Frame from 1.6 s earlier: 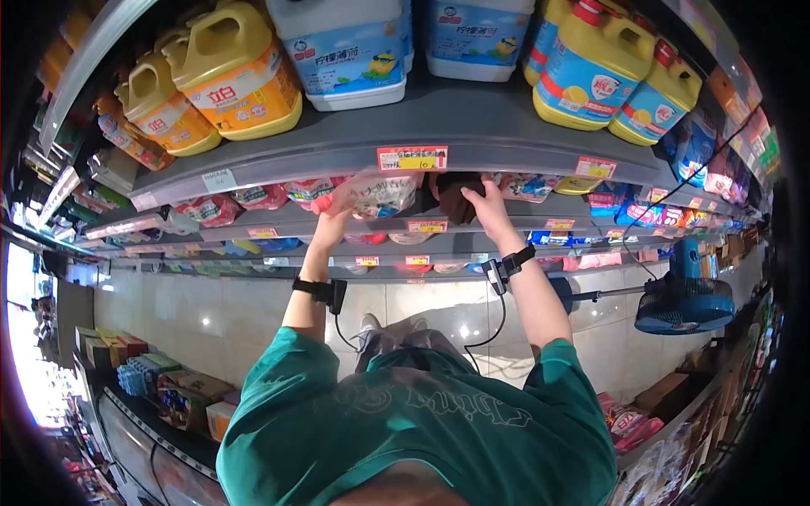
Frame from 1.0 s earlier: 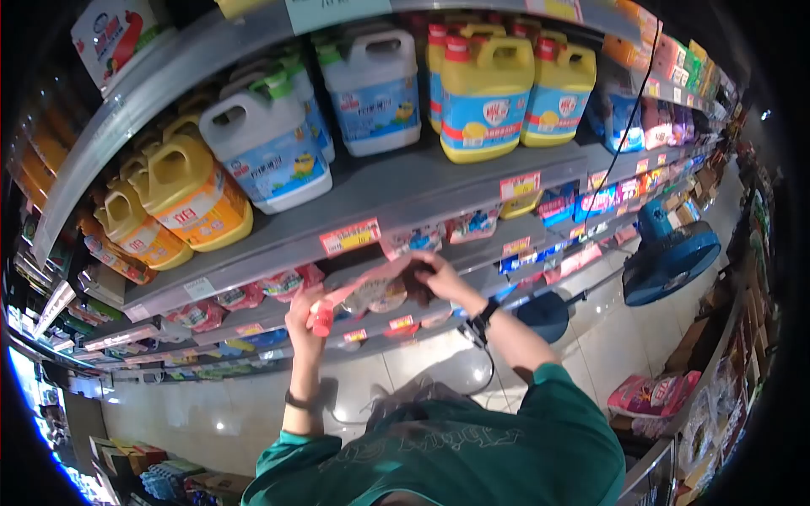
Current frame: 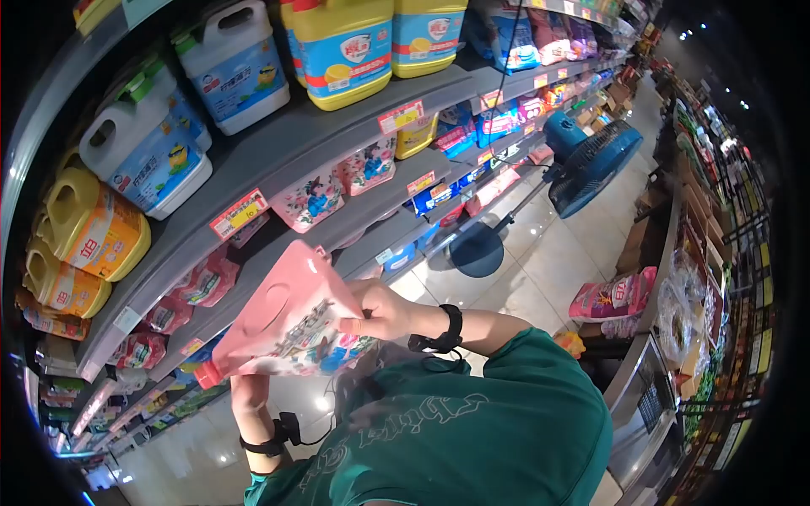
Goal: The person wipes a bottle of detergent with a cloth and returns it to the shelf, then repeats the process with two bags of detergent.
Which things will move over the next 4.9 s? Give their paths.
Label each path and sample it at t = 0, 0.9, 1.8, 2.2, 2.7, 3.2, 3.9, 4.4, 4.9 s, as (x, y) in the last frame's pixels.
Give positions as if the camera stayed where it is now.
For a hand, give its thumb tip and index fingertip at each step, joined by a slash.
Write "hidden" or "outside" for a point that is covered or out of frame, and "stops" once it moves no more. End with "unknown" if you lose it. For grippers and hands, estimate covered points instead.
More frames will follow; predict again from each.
pink floral detergent pouch: (294, 323) (269, 360) (247, 359) (244, 382) (245, 376) (239, 377) (217, 381) (245, 384) (228, 377)
dark brown cloth: (334, 321) (314, 336) (236, 424) (224, 389) (229, 397) (240, 369) (238, 414) (234, 364) (240, 434)
left hand: (245, 370)/(251, 350) (256, 369)/(273, 358) (231, 371)/(273, 362) (227, 377)/(247, 363) (226, 375)/(249, 360) (222, 374)/(243, 364) (211, 384)/(227, 369) (232, 380)/(251, 372) (198, 375)/(230, 354)
right hand: (340, 329)/(349, 322) (291, 340)/(298, 321) (261, 447)/(233, 439) (252, 401)/(213, 389) (255, 410)/(222, 403) (266, 376)/(229, 368) (262, 431)/(236, 430) (248, 368)/(217, 360) (261, 454)/(242, 453)

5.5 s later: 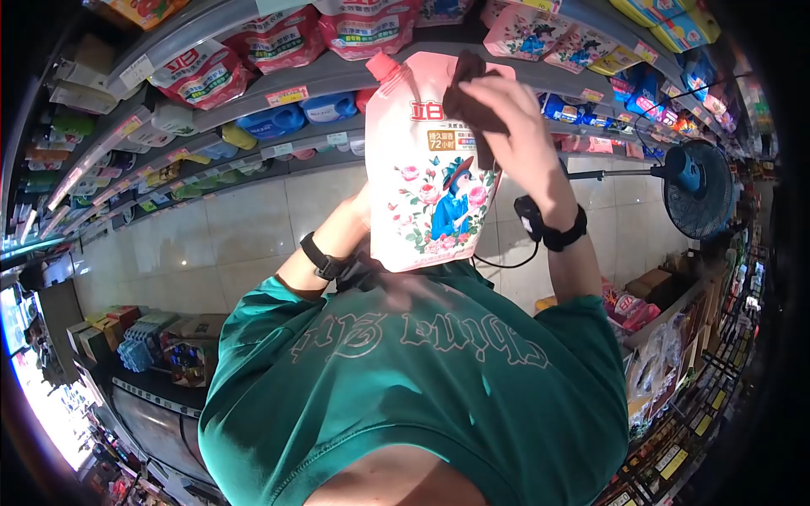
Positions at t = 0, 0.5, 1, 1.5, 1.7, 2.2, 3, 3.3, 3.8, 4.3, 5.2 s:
pink floral detergent pouch: (433, 162) (410, 135) (415, 156) (408, 129) (400, 138) (419, 121) (439, 150) (411, 154) hidden hidden hidden
dark brown cloth: (471, 101) (446, 169) (451, 86) (377, 188) (439, 138) (446, 152) (481, 215) (485, 206) (509, 147) (470, 114) (476, 103)
left hand: (416, 152)/(450, 154) (399, 123)/(440, 120) (402, 131)/(443, 135) (390, 132)/(433, 136) (381, 127)/(424, 129) (417, 129)/(429, 119) (366, 137)/(374, 128) unknown
right hand: (488, 121)/(466, 87) (462, 201)/(438, 182) (463, 105)/(446, 74) (409, 221)/(380, 213) (457, 161)/(441, 127) (406, 192)/(454, 125) (475, 166)/(462, 142) (467, 151)/(450, 125) (492, 132)/(501, 113) (461, 127)/(467, 96) (476, 130)/(470, 101)

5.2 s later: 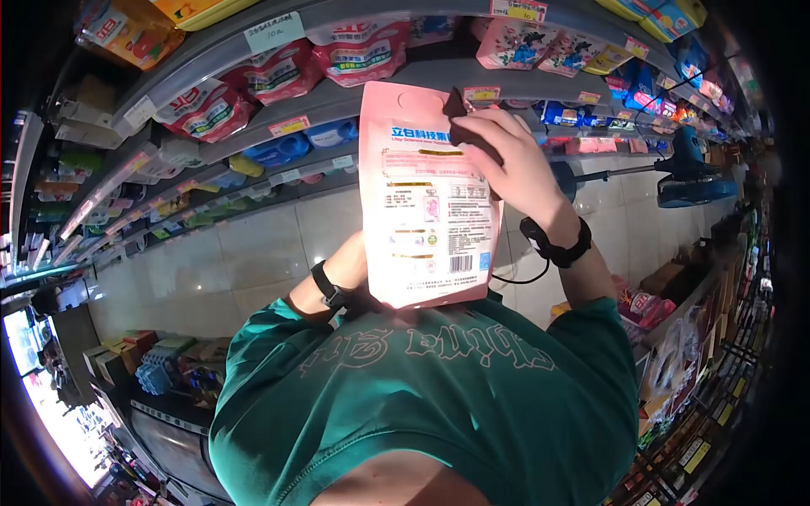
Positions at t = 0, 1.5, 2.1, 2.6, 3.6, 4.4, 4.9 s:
pink floral detergent pouch: hidden hidden hidden hidden (532, 110) (523, 115) (481, 64)
dark brown cloth: (467, 126) (400, 208) (404, 271) (474, 167) hidden (564, 130) (547, 124)
right hand: (470, 154)/(461, 126) (418, 250)/(395, 235) (420, 291)/(401, 276) (470, 170)/(467, 142) (547, 121)/(545, 120) (549, 130)/(545, 120) (545, 110)/(541, 107)

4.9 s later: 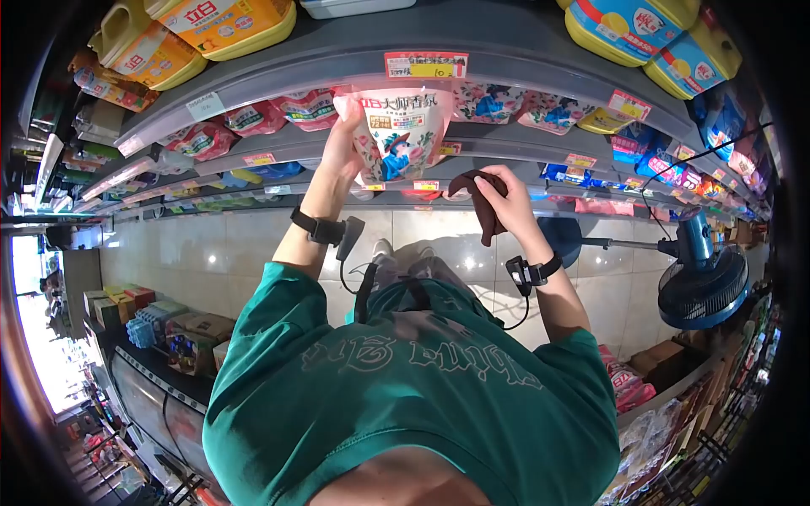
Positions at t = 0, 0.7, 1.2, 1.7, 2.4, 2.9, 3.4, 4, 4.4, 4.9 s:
pink floral detergent pouch: (396, 129) (403, 99) (405, 101) (409, 102) (396, 102) stops
dark brown cloth: (480, 197) (481, 213) (474, 218) (479, 211) (480, 201) hidden hidden (394, 234) (462, 217) (521, 128)
left hand: (357, 103)/(370, 97) (351, 55)/(363, 49) (371, 70)/(369, 63) (385, 77)/(375, 62) (472, 134)/(476, 121) (527, 123)/(529, 114) (510, 133)/(520, 123) (499, 122)/(501, 115) (448, 106)/(448, 99) (425, 162)/(424, 153)
right hand: (478, 181)/(478, 176) (480, 196)/(482, 189) (471, 203)/(472, 196) (477, 195)/(478, 189) (475, 186)/(468, 173) (405, 211)/(399, 193) (398, 258)/(385, 221) (393, 246)/(387, 226) (450, 202)/(447, 189) (525, 95)/(526, 87)

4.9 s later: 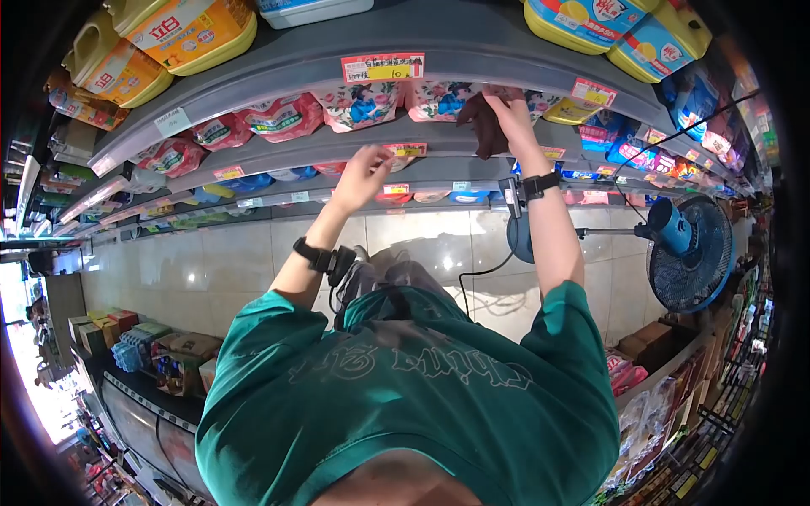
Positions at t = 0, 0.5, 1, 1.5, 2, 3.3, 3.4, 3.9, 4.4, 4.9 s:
pink floral detergent pouch: (442, 100) (436, 100) (437, 101) (444, 102) (443, 112) (437, 212) (435, 213) (427, 192) (433, 210) (415, 198)
dark brown cloth: (485, 124) (477, 113) (490, 114) (486, 126) (483, 149) (490, 210) (497, 194) (437, 222) (452, 198) (416, 229)
left hand: (389, 164)/(389, 155) (347, 224)/(343, 208) (361, 219)/(357, 201) (368, 219)/(365, 200) (377, 203)/(371, 180) (399, 224)/(430, 206) (395, 221)/(426, 212) (388, 200)/(419, 198) (406, 206)/(431, 201) (387, 199)/(417, 194)
right hand: (487, 90)/(487, 82) (483, 80)/(499, 69) (497, 80)/(506, 71) (502, 91)/(497, 87) (497, 123)/(498, 123) (504, 187)/(523, 161) (501, 189)/(523, 158) (433, 249)/(424, 222) (459, 204)/(446, 175) (425, 250)/(406, 231)

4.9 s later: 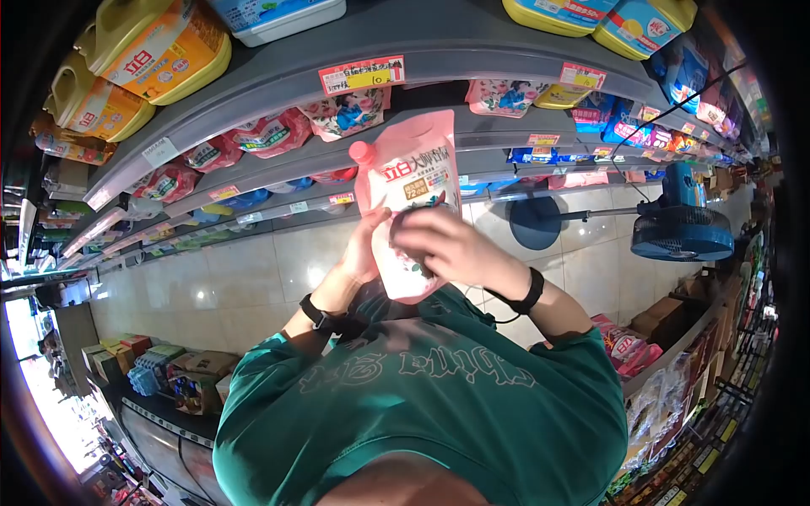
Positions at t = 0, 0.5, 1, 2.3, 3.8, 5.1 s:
pink floral detergent pouch: (410, 202) (417, 213) (398, 205) (438, 205) (394, 216) (364, 230)
dark brown cloth: (413, 235) (458, 201) (435, 248) (476, 243) (379, 203) (421, 199)
left hand: (382, 207)/(411, 198) (384, 216)/(415, 210) (362, 211)/(397, 197) (374, 206)/(378, 185) (356, 218)/(410, 215) (338, 235)/(384, 237)
right hand: (425, 255)/(403, 239) (470, 212)/(458, 191) (445, 270)/(428, 255) (459, 223)/(454, 193) (393, 245)/(373, 226) (430, 226)/(420, 196)

